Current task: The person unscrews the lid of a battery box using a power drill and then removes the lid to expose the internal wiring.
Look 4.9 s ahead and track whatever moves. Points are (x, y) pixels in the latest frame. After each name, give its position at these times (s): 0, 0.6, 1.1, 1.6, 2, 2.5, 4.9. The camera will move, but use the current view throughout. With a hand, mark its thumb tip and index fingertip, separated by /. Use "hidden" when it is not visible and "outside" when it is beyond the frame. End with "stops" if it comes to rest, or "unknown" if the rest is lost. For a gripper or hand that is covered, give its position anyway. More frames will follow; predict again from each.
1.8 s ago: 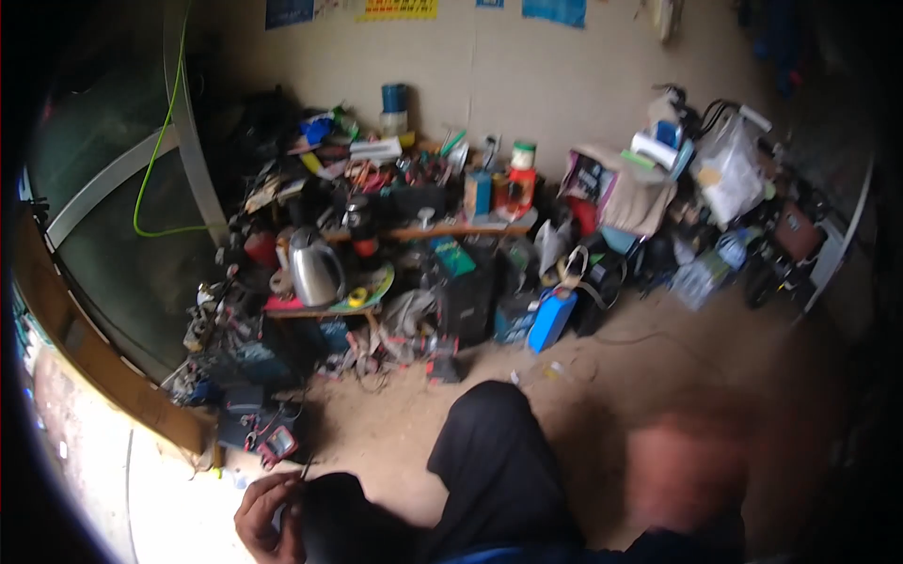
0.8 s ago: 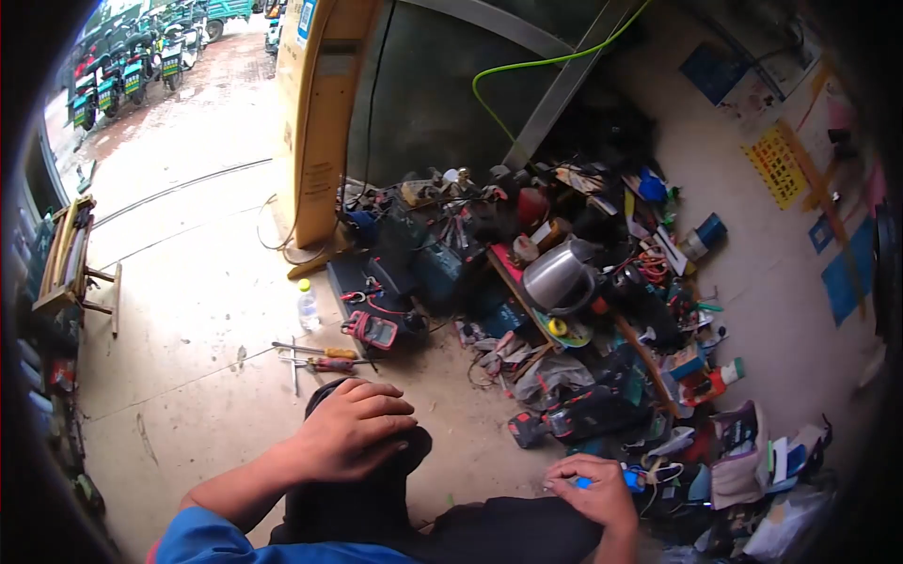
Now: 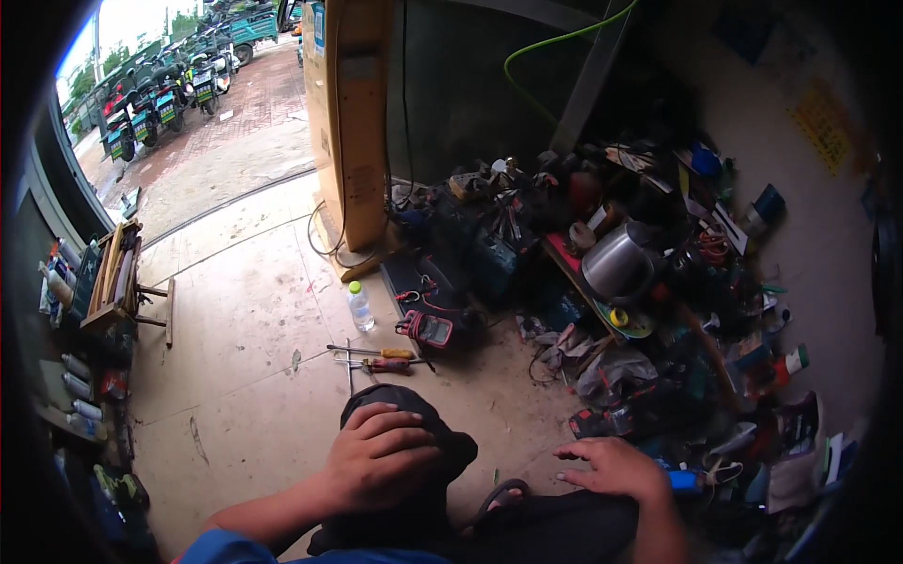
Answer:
black and red cordless drill: (602, 420) (602, 420) (602, 420) (602, 420) (602, 420) (602, 420) (200, 350)
left hand: (421, 468)/(437, 453) (385, 506)/(390, 492) (343, 513)/(345, 501) (321, 527)/(326, 519) (228, 482)/(242, 451) (256, 421)/(285, 421) (216, 547)/(223, 532)
right hand: (561, 477)/(558, 453) (431, 350)/(432, 309) (429, 344)/(428, 302) (430, 340)/(428, 298) (482, 414)/(477, 396) (503, 489)/(506, 476) (233, 422)/(226, 408)

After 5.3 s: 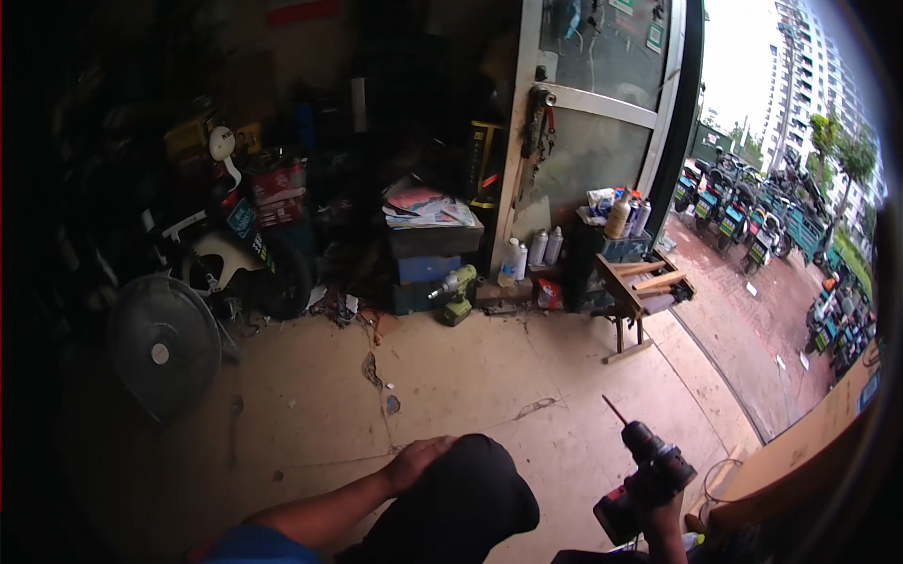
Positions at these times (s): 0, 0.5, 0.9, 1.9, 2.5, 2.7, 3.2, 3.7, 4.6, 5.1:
black and red cordless drill: (649, 477) (669, 479) (686, 489) (689, 475) (642, 496) (630, 481) (637, 487) stops
left hand: (446, 438)/(467, 444) (435, 445)/(461, 448) (446, 449)/(469, 451) (427, 462)/(452, 458) (411, 473)/(423, 470) (398, 483)/(408, 479) (363, 502)/(374, 494) (375, 514)/(384, 506) (396, 443)/(398, 443) (396, 312)/(405, 309)
right hand: (636, 476)/(646, 467) (636, 470)/(653, 458) (660, 475)/(676, 465) (672, 472)/(681, 457) (624, 498)/(635, 493) (623, 486)/(632, 481) (614, 507)/(632, 505) (582, 489)/(584, 484) (548, 513)/(544, 513) (508, 449)/(503, 451)

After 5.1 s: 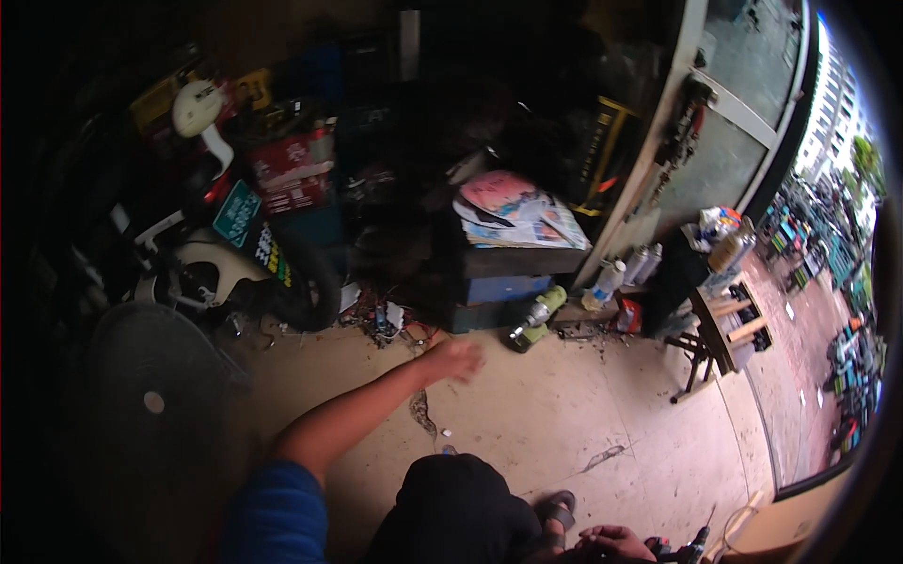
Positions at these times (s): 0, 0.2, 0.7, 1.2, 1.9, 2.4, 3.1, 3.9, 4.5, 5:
gray battery box with handle: (522, 258) (522, 258) (522, 258) (522, 258) (522, 258) (522, 258) (522, 258) (525, 232) stops
pink hand fan and leaflets stack: (516, 213) (516, 213) (522, 216) (488, 247) (413, 325) (350, 415) (368, 410) stops
left hand: (477, 362)/(484, 351) (525, 271)/(527, 276) (521, 243)/(529, 254) (455, 279)/(466, 279) (388, 353)/(380, 340) (336, 442)/(330, 436) (449, 236)/(439, 252) (464, 215)/(463, 231) stops
right hand: (592, 539)/(584, 536) (575, 515)/(570, 509) (571, 497)/(564, 499) (573, 499)/(566, 497) (575, 504)/(568, 501) (599, 460)/(599, 456) (600, 251)/(590, 266) (593, 241)/(572, 238) (596, 224)/(569, 236) (584, 224)/(568, 231)

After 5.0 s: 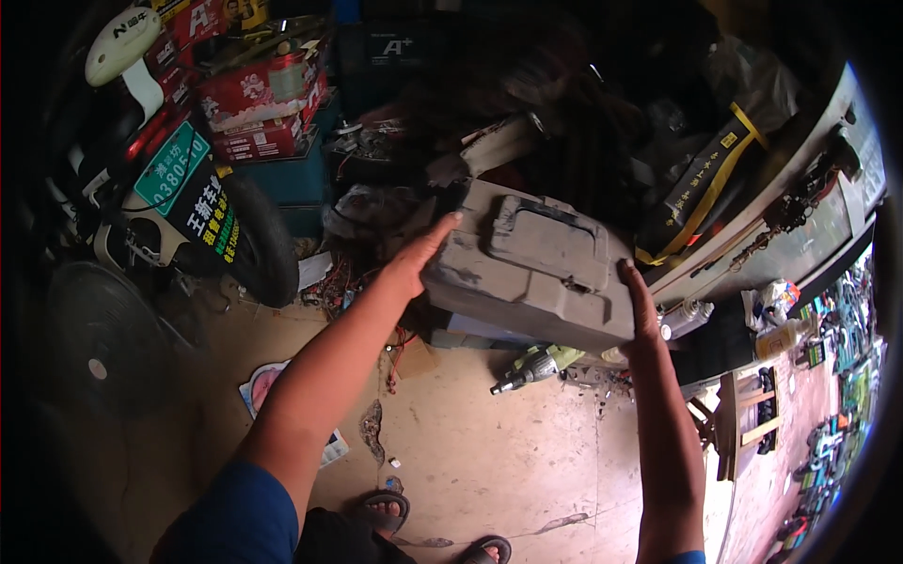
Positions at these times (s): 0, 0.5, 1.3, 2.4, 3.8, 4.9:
black and red cordless drill: hidden hidden hidden outside (475, 558) (450, 543)
gray battery box with handle: (533, 265) (502, 326) (500, 495) stops
left hand: (461, 212)/(464, 231) (412, 321)/(423, 278) (427, 499)/(437, 464) (359, 479)/(357, 463) (432, 512)/(432, 492) (432, 514)/(428, 507)
right hand: (630, 264)/(604, 263) (605, 340)/(572, 341) (563, 501)/(538, 503) outside outside/(478, 549) (459, 556)/(465, 536)

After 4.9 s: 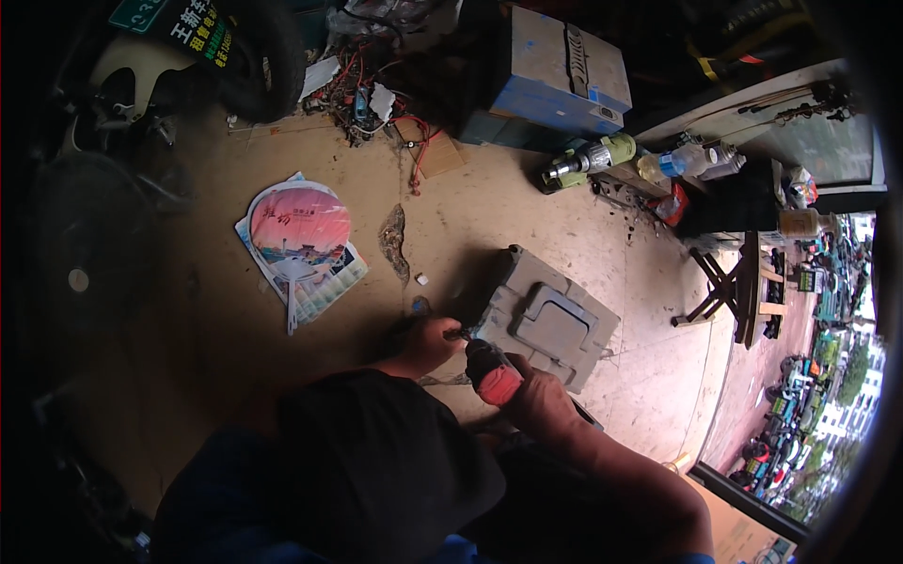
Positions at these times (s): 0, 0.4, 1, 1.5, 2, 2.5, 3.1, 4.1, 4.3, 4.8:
black and red cordless drill: (494, 375) (494, 368) (492, 370) (492, 371) (548, 335) (565, 280) (565, 264) stops
left hand: (464, 341)/(459, 334) (460, 337)/(458, 331) (459, 335)/(458, 331) (459, 338)/(453, 335) (460, 344)/(451, 333) (459, 343)/(451, 327) (482, 268)/(480, 267) (499, 259)/(502, 254) stops
right hand: (506, 391)/(510, 364) (502, 381)/(504, 368) (501, 380)/(505, 367) (500, 378)/(506, 366) (535, 352)/(538, 323) (557, 295)/(554, 281) (549, 285)/(549, 267) (545, 284)/(549, 276) (548, 288)/(546, 266) (550, 290)/(543, 261)

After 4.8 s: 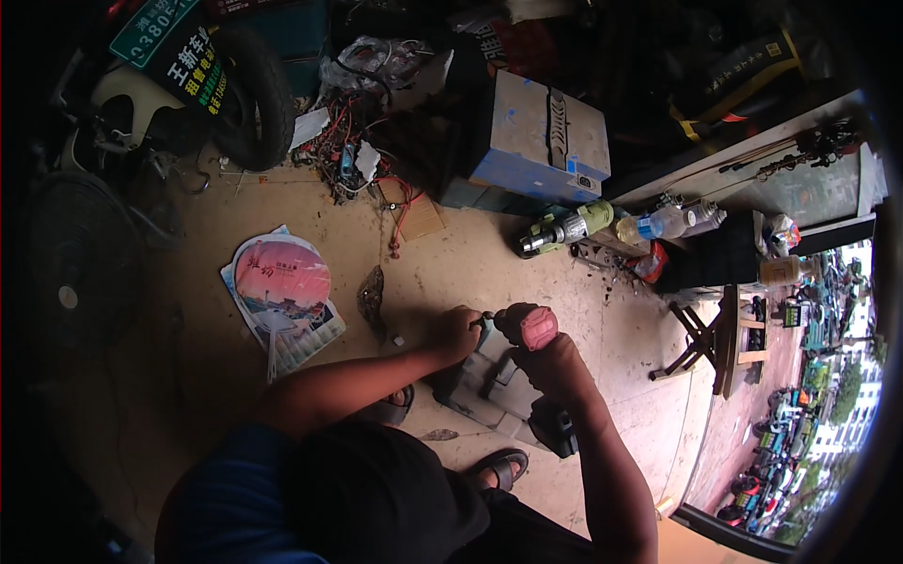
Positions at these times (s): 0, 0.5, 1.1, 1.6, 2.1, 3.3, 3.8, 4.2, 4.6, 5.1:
black and red cordless drill: (533, 333) (533, 335) (544, 354) (609, 446) (599, 472) (579, 471) (574, 464) (585, 456) (586, 447) (585, 447)
gray battery box with handle: (491, 381) (491, 381) (491, 381) (491, 381) (491, 381) (491, 381) (491, 381) (491, 381) (512, 375) (510, 373)
left hand: (474, 326)/(479, 318) (473, 326)/(476, 321) (475, 332)/(483, 321) (461, 374)/(458, 360) (445, 373)/(444, 346) (441, 377)/(447, 350) (439, 371)/(438, 337) (533, 346)/(540, 315) (522, 381)/(535, 356) (527, 384)/(541, 354)
right hand: (521, 357)/(515, 330) (517, 358)/(514, 330) (528, 364)/(529, 342) (589, 463)/(604, 442) (583, 485)/(589, 475) (565, 483)/(571, 478) (566, 479)/(570, 470) (572, 477)/(571, 479) stops

